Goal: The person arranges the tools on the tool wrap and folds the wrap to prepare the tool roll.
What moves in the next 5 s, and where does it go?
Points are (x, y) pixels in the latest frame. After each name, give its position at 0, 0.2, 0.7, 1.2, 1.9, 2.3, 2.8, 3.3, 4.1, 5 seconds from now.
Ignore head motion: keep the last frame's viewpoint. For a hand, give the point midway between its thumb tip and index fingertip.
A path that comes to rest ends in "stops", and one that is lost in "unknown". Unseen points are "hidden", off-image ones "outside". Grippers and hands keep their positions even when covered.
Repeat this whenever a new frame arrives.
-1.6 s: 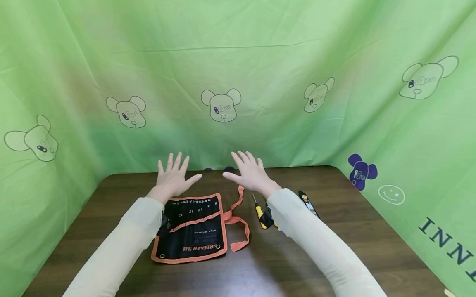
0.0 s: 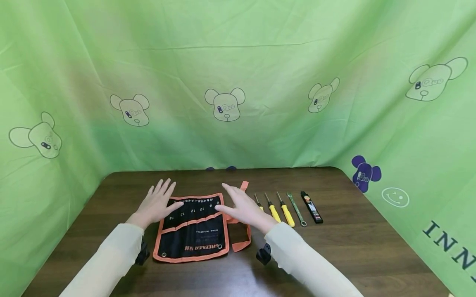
left hand: (191, 193) (191, 197) (191, 204) (189, 210) unknown
right hand: (232, 194) (229, 200) (225, 216) (228, 234) (230, 242) (231, 241) (235, 237) (237, 233) (244, 228) (241, 223)

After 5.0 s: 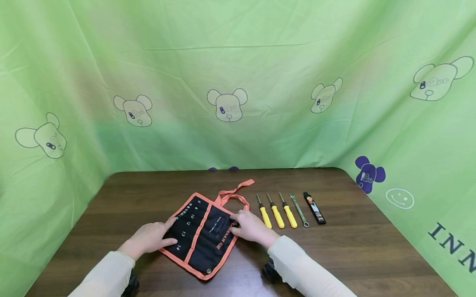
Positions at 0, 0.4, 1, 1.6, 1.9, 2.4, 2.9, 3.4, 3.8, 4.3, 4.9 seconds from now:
black tool wrap with orange trim: (199, 233) (202, 232) (205, 229) (205, 226) stops
left hand: (188, 231) (188, 232) (194, 233) (198, 233) stops
right hand: (243, 223) (241, 219) (239, 221) (240, 224) (240, 223) (240, 221) (245, 203) (255, 192) (268, 182) (287, 177) (311, 177)

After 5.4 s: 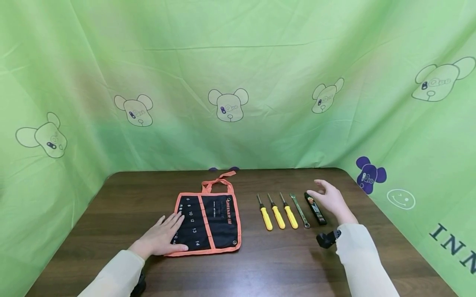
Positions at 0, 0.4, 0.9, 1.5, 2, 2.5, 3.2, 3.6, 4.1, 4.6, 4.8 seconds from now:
black voltage tester pen: (315, 209) (315, 209) (315, 208) (316, 209) (315, 208) (313, 202) (304, 184) (293, 175) (278, 174) (267, 179) (263, 182)
right hand: (323, 185) (326, 194) (327, 204) (328, 209) (330, 212) (330, 208) (320, 189) (311, 181) (297, 180) (286, 186) (281, 188)

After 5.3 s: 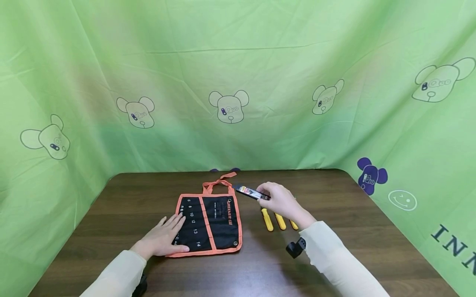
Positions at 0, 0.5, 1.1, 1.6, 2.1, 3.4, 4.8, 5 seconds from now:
black voltage tester pen: (251, 192) (240, 205) (234, 222) (232, 236) (228, 240) (217, 244) stops
right hand: (270, 197) (260, 209) (254, 225) (254, 237) (250, 241) (235, 243) stops

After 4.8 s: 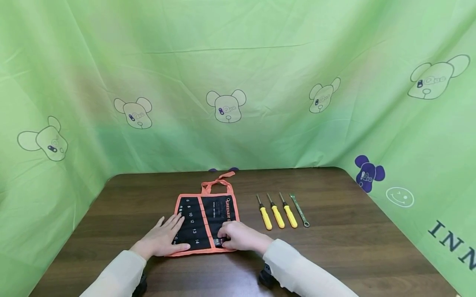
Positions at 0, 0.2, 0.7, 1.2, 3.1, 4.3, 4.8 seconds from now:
silver combination wrench: (300, 210) (300, 210) (300, 210) (300, 210) (299, 210) (297, 208) (297, 196)
right hand: (232, 242) (231, 242) (237, 223) (260, 191) (312, 211) (316, 213) (315, 202)

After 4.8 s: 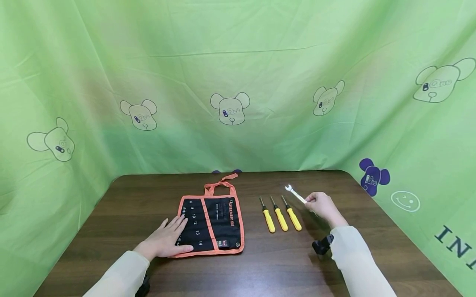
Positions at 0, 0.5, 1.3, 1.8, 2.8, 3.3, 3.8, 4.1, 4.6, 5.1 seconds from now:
silver combination wrench: (300, 198) (293, 186) (266, 176) (252, 184) (232, 217) (233, 227) (230, 231) (225, 232) (218, 233) (220, 234)
right hand: (318, 205) (311, 191) (285, 181) (270, 187) (252, 218) (253, 227) (250, 229) (245, 231) (234, 233) (236, 230)

